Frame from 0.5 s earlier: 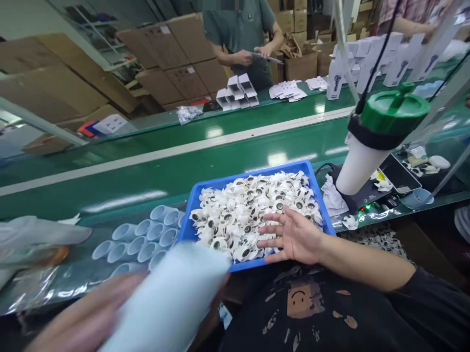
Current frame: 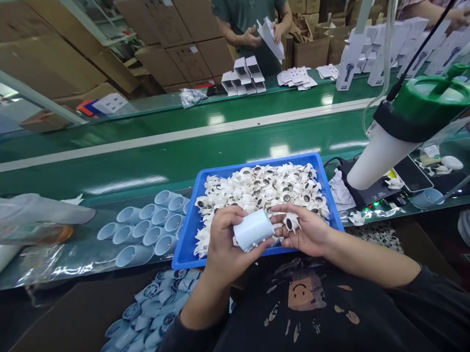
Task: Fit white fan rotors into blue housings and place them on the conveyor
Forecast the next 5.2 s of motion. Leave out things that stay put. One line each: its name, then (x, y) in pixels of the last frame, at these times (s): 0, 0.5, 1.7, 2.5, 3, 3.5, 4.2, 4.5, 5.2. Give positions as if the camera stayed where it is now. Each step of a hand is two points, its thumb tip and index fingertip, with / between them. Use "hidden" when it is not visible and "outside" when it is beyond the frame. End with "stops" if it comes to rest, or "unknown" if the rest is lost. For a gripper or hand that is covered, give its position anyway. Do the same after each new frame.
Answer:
light blue fan housing: (253, 230) (242, 230) (310, 253) (309, 252) (273, 225) (264, 229) stops
white dispenser with green cap: (397, 135) (397, 135) (370, 150) (360, 161) (362, 147) (382, 134) (389, 142) stops
left hand: (268, 235)/(245, 220) (237, 246)/(243, 211) (334, 265)/(317, 239) (333, 266)/(316, 238) (288, 231)/(279, 212) (279, 233)/(270, 215) (284, 233)/(272, 218) (282, 235)/(273, 218) (280, 237)/(273, 218)

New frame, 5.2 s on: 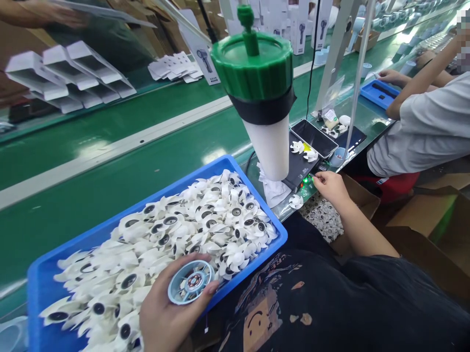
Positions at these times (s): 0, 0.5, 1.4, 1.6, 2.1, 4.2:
light blue fan housing: (191, 283) (188, 280) (149, 323) (151, 327) outside (102, 198)
white dispenser with green cap: (262, 110) (262, 110) (262, 110) (262, 110) (262, 110) (272, 167)
white fan rotor: hidden hidden hidden (167, 309) (178, 322) hidden
left hand: (214, 275)/(198, 259) (216, 271)/(192, 256) (199, 301)/(168, 279) (202, 297)/(175, 279) (196, 308)/(167, 298) outside
right hand: (309, 177)/(314, 179) (304, 208)/(301, 208) (220, 231)/(218, 230) (173, 301)/(161, 297) (168, 332)/(171, 327) (254, 187)/(252, 155)

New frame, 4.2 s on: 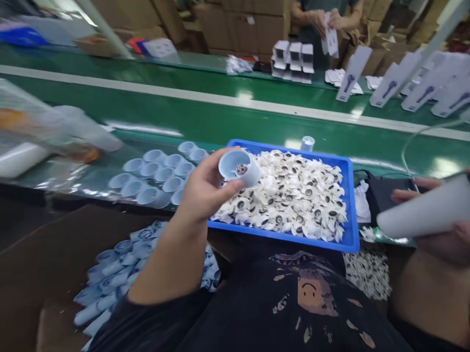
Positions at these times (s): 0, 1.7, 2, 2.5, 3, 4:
light blue fan housing: (239, 168) (256, 203) (260, 203) (275, 220) (277, 227) (281, 234)
white dispenser with green cap: (441, 207) (436, 164) stops
white fan rotor: hidden hidden hidden (288, 214) (285, 227) hidden
left hand: (243, 178)/(239, 152) (273, 211)/(262, 190) (273, 210)/(263, 189) (278, 234)/(278, 201) (282, 237)/(286, 211) (284, 235)/(290, 216)

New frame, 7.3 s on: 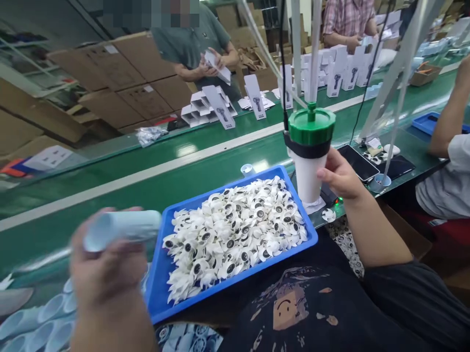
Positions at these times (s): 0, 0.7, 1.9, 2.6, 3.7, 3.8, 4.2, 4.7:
light blue fan housing: hidden (273, 257) (257, 238) (249, 243) (250, 243) (249, 243) (237, 249) (210, 275)
white dispenser with green cap: (310, 152) (258, 184) (316, 154) (325, 136) stops
right hand: (318, 173)/(302, 144) (247, 187)/(242, 191) (291, 187)/(297, 163) (351, 201)/(352, 194) (348, 201)/(352, 192) (345, 202)/(351, 192) (290, 196)/(288, 201) (276, 195)/(280, 191)

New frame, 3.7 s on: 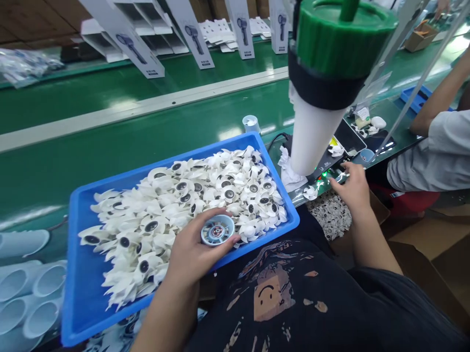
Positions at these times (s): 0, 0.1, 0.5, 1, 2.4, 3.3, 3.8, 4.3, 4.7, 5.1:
light blue fan housing: (217, 230) (216, 230) (198, 241) (154, 281) (166, 294) (115, 177) (190, 190) (300, 210) (233, 221) (239, 223)
white dispenser with green cap: (328, 86) (328, 86) (328, 86) (328, 86) (328, 86) (328, 86) (328, 86) (328, 86) (328, 86) (315, 97)
white fan rotor: hidden hidden hidden (251, 165) (166, 291) (113, 174) (174, 190) (234, 206) hidden hidden
left hand: (238, 231)/(227, 213) (237, 231)/(224, 211) (223, 241)/(194, 215) (190, 279)/(156, 246) (193, 281)/(167, 266) (143, 186)/(105, 155) (236, 228)/(231, 160) (224, 210)/(245, 197) (247, 240)/(227, 199) (248, 240)/(235, 195)
right hand: (334, 178)/(338, 168) (332, 180)/(339, 169) (270, 172)/(267, 177) (251, 170)/(257, 165) (154, 307)/(170, 291) (278, 240)/(272, 240) unknown

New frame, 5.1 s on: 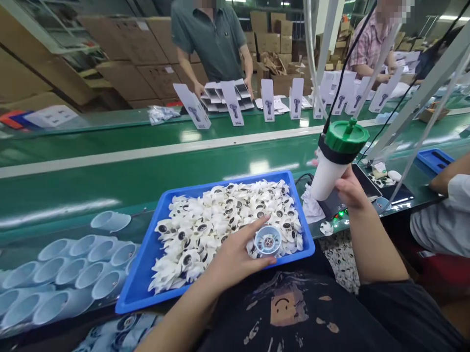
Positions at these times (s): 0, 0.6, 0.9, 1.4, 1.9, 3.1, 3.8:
light blue fan housing: (267, 241) (289, 253) (289, 253) (289, 253) (255, 241) (249, 246) (253, 239)
white dispenser with green cap: (336, 158) (317, 166) (316, 167) (319, 168) hidden (340, 148) (340, 148)
left hand: (270, 257)/(268, 217) (289, 258)/(292, 239) (289, 257)/(293, 241) (290, 255)/(294, 241) (263, 251)/(259, 224) (256, 253)/(254, 230) (259, 250)/(256, 225)
right hand: (339, 182)/(324, 157) (325, 166)/(287, 187) (321, 170)/(286, 192) (303, 188)/(286, 191) unknown

